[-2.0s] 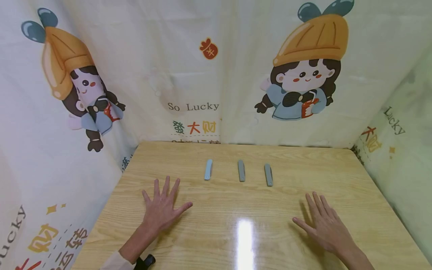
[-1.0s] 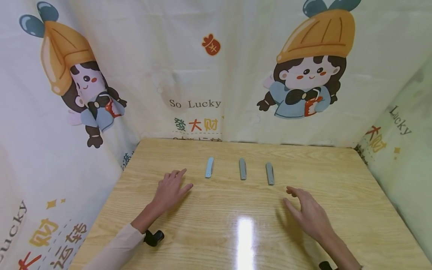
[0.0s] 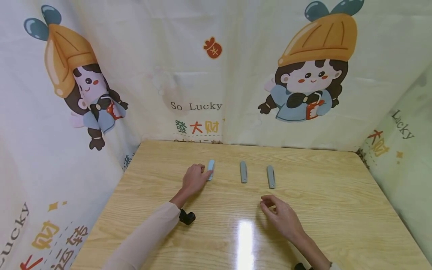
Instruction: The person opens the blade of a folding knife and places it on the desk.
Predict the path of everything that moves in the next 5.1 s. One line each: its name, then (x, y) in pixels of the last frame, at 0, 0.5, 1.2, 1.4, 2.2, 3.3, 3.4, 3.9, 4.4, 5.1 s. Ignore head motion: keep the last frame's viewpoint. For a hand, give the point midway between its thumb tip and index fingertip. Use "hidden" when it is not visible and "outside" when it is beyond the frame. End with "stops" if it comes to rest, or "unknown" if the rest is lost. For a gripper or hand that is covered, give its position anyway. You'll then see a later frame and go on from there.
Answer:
light blue folding knife: (211, 170) (210, 169) (210, 171) (212, 172) (227, 184) (233, 197) (233, 197) (235, 201) stops
left hand: (208, 170) (209, 171) (210, 169) (212, 171) (226, 185) (233, 199) (232, 199) (235, 199) stops
right hand: (262, 203) (256, 200) (251, 198) (249, 194) (239, 186) (236, 194) (237, 195) (237, 193) (236, 196) (238, 197)

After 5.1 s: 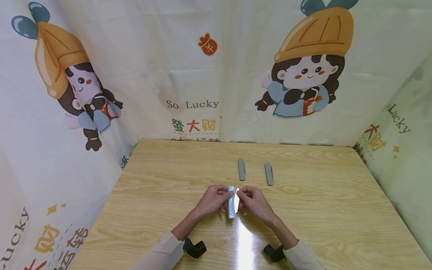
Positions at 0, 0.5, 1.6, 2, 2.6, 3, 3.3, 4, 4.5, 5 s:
left hand: (234, 195) (232, 195) (229, 191) (228, 190) (229, 191) (230, 201) stops

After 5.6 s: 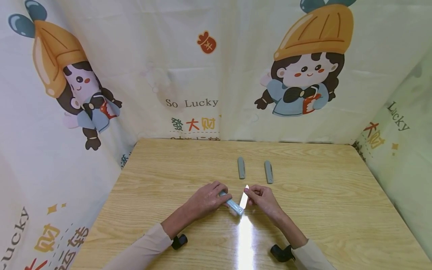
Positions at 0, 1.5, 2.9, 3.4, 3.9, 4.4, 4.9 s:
right hand: (245, 195) (250, 190) (253, 190) stops

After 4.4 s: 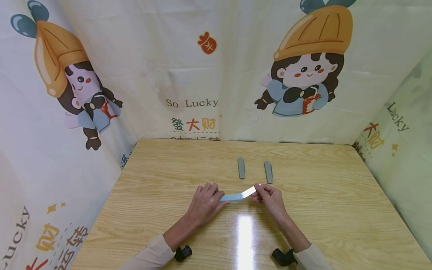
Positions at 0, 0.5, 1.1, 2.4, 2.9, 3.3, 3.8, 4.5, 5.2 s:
light blue folding knife: (234, 197) (234, 196) (232, 197) (223, 187) (216, 173) (211, 169) (210, 167) (209, 166) (211, 163)
left hand: (225, 201) (225, 202) (224, 202) (220, 195) (216, 184) (211, 178) (209, 176) (207, 175) (225, 164)
right hand: (255, 190) (255, 189) (254, 189) (256, 186) (253, 193) (250, 203) (249, 213) stops

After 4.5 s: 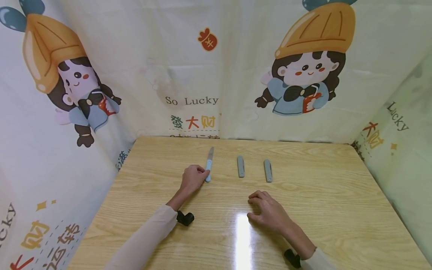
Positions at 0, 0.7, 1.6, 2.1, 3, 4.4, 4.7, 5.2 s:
gray folding knife: (240, 167) (240, 167) (241, 166) (240, 167) (241, 177) (243, 197) stops
left hand: (207, 173) (225, 163) (239, 167) (240, 167) (242, 176) (243, 195) stops
right hand: (249, 211) (249, 212) (250, 212) (250, 211) (249, 206) (246, 193) stops

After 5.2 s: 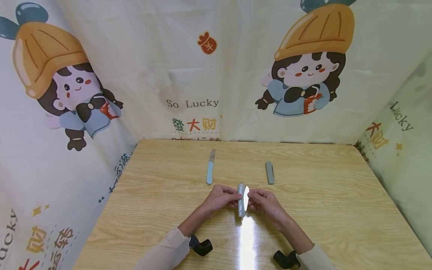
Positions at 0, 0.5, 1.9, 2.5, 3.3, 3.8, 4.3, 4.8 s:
gray folding knife: (242, 200) (242, 200) (240, 203) (243, 210) (242, 212) (242, 211) stops
left hand: (242, 198) (241, 199) (238, 201) (243, 209) (241, 211) (240, 208) stops

